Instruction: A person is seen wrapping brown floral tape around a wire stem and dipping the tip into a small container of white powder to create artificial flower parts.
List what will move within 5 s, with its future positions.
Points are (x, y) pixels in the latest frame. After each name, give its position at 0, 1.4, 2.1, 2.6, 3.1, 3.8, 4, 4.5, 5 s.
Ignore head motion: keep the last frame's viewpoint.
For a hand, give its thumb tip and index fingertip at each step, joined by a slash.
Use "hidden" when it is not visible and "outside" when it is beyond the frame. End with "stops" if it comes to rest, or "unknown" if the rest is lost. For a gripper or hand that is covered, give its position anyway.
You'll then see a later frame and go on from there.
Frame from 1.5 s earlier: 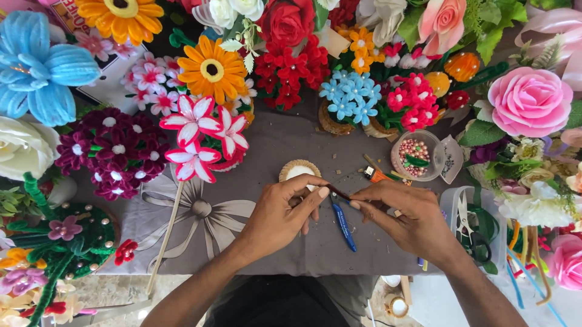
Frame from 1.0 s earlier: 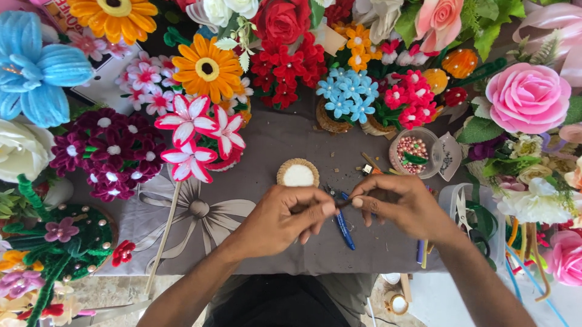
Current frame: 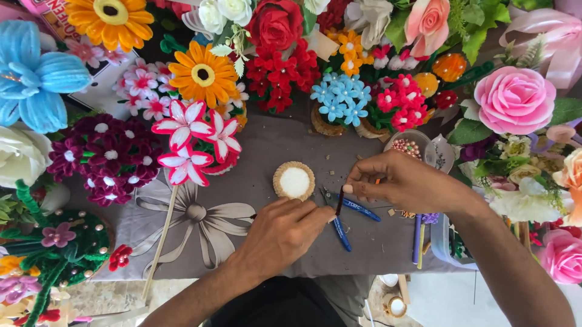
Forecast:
brown pipe-cleaner-wrapped stem: (338, 208) (324, 190) (323, 200) (335, 222) (321, 187) (329, 217) (323, 189) (335, 246) (322, 189)
left hand: (326, 215)/(330, 215) (316, 192)/(318, 194) (314, 204)/(323, 207) (326, 228)/(334, 230) (311, 193)/(322, 192) (321, 219)/(331, 224) (314, 196)/(326, 194) (327, 247)/(337, 251) (318, 196)/(330, 191)
right hand: (346, 191)/(351, 201) (347, 208)/(344, 201) (337, 204)/(334, 202) (345, 208)/(345, 213) (337, 192)/(333, 190) (342, 208)/(341, 206) (337, 193)/(334, 190) (345, 232)/(347, 239) (336, 188)/(335, 180)

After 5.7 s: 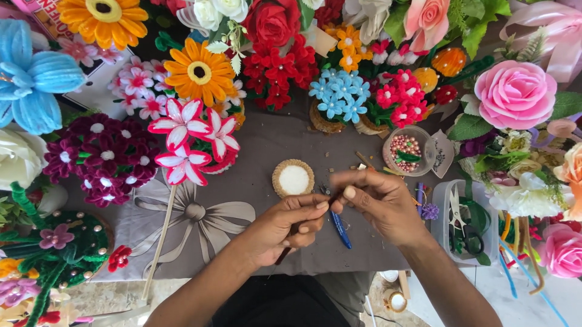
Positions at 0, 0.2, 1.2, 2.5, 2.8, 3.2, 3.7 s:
brown pipe-cleaner-wrapped stem: (307, 227) (309, 227) (295, 250) (306, 253) (313, 262) (289, 272) hidden
left hand: (323, 206)/(340, 205) (326, 207)/(339, 205) (326, 224)/(335, 234) (305, 254)/(307, 275) (309, 263)/(313, 281) (307, 282)/(298, 288) (290, 285)/(280, 287)
right hand: (344, 189)/(331, 181) (345, 194)/(336, 194) (341, 220)/(334, 215) (310, 255)/(308, 256) (324, 264)/(316, 265) (320, 283)/(312, 276) (314, 309)/(307, 262)

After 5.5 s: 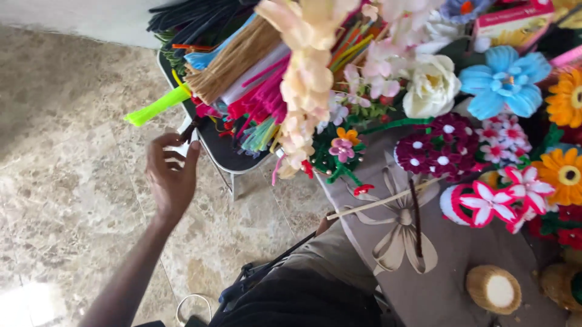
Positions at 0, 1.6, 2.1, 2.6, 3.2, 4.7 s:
long brown pipe cleaner: hidden (208, 155) (219, 212) outside outside outside
left hand: (198, 144)/(185, 139) (219, 134)/(220, 139) (215, 130)/(216, 136) (194, 147)/(187, 160) outside outside

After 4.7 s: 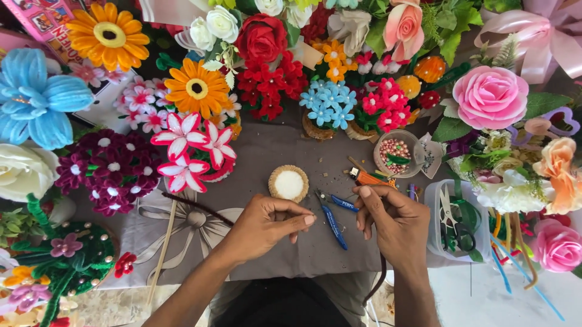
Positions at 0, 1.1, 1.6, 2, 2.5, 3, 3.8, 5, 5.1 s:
long brown pipe cleaner: (383, 259) (361, 270) (356, 272) (336, 249) (281, 265) (344, 233) (340, 220) (342, 232) (354, 231)
thin metal wire: (320, 221) (326, 196) (317, 210) (308, 206) (297, 202) (285, 197) hidden hidden hidden
left hand: (313, 219)/(317, 219) (317, 206)/(321, 203) (312, 212)/(317, 209) (293, 274)/(299, 268) (278, 275)/(280, 273) (274, 207)/(277, 204) (282, 211)/(285, 208) stops
right hand: (366, 190)/(355, 197) (328, 209)/(324, 204) (324, 217)/(321, 213) (317, 257)/(306, 254) (286, 262)/(286, 255) (308, 233)/(295, 218) (319, 229)/(309, 227) (334, 240)/(328, 241) (333, 237)/(326, 236)

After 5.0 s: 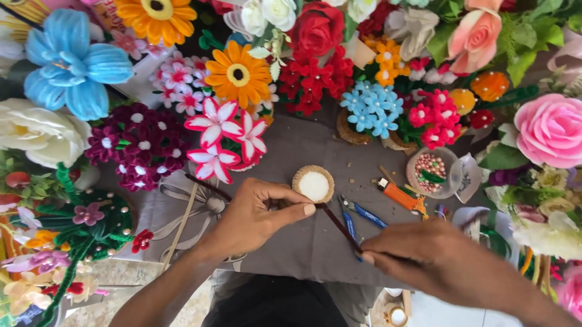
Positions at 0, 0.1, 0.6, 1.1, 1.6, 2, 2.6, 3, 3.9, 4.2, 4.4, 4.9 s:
long brown pipe cleaner: (373, 253) (385, 253) (380, 234) (395, 195) (368, 188) (379, 239) (372, 213) (373, 213) (376, 217) (381, 233) (364, 206) (362, 239)
left hand: (315, 212)/(316, 209) (315, 216)/(317, 213) (314, 204)/(315, 203) (322, 225)/(323, 225) (328, 237)/(332, 234) (316, 206)/(318, 201) (331, 214)/(333, 204) (343, 213)/(345, 200) (331, 226)/(328, 235) (326, 207)/(327, 220) (332, 244)/(336, 245) (328, 212)/(332, 216)
right hand: (365, 262)/(357, 259) (360, 254)/(350, 250) (375, 240)/(364, 238) (380, 208)/(368, 207) (371, 198)/(361, 203) (370, 246)/(359, 242) (369, 213)/(351, 205) (361, 212)/(350, 213) (370, 233)/(360, 231) (366, 237)/(351, 228) (372, 214)/(363, 215) (367, 245)/(358, 246)

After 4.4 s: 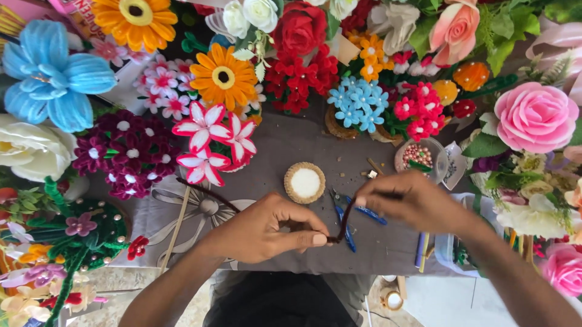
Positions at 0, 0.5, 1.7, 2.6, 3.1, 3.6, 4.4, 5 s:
long brown pipe cleaner: (355, 201) (354, 232) (354, 205) (358, 197) (353, 185) (350, 188) (357, 208) (351, 207)
left hand: (324, 239)/(329, 240) (320, 209)/(324, 212) (311, 186)/(316, 192) (313, 193)/(322, 192) (330, 202)/(332, 189) (335, 190)/(343, 186) (339, 221)/(347, 233) (321, 199)/(330, 206)
right hand: (363, 208)/(354, 209) (359, 238)/(351, 239) (366, 216)/(355, 218) (370, 213)/(355, 208) (362, 198)/(347, 195) (357, 196)/(345, 190) (366, 209)/(351, 209) (363, 218)/(354, 220)

